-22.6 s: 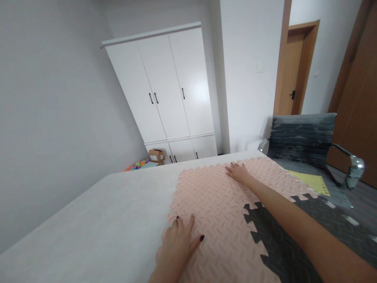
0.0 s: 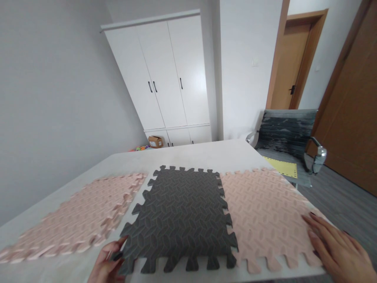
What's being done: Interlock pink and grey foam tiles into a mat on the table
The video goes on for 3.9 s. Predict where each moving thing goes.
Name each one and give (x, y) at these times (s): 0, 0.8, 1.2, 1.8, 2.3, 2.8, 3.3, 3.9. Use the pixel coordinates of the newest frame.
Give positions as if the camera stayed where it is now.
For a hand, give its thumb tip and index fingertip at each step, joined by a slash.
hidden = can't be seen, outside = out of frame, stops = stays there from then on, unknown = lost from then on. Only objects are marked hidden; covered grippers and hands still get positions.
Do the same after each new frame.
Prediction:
dark grey foam tile: (181, 211) (180, 214) (180, 216) (185, 219) (185, 218) (185, 216) (184, 216) (180, 220)
right hand: (313, 240)/(305, 220) (312, 238)/(305, 219) (311, 239)/(305, 219) (312, 239)/(304, 218) (312, 239)/(304, 218) (314, 238)/(305, 219) (313, 237)/(306, 221) (283, 218)/(274, 202)

